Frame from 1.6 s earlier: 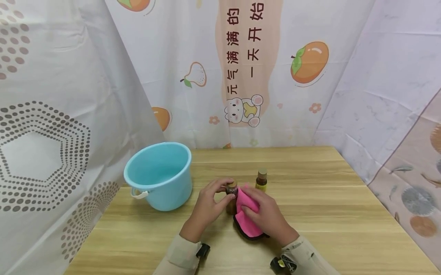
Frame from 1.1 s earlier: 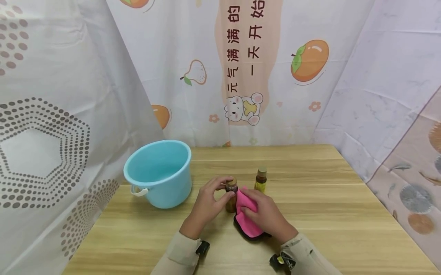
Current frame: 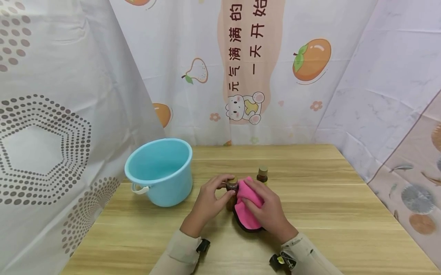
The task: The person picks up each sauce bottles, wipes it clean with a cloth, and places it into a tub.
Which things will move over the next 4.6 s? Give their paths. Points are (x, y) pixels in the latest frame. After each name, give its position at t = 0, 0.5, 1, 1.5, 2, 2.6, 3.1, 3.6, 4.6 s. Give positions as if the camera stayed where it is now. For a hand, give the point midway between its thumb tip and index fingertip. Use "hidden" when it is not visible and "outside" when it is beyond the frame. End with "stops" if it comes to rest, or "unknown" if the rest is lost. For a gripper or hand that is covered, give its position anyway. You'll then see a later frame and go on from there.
pink cloth with black edge: (247, 206) (248, 208) (248, 213) (248, 214) (248, 210) (248, 212) (248, 215) (248, 215) (247, 208)

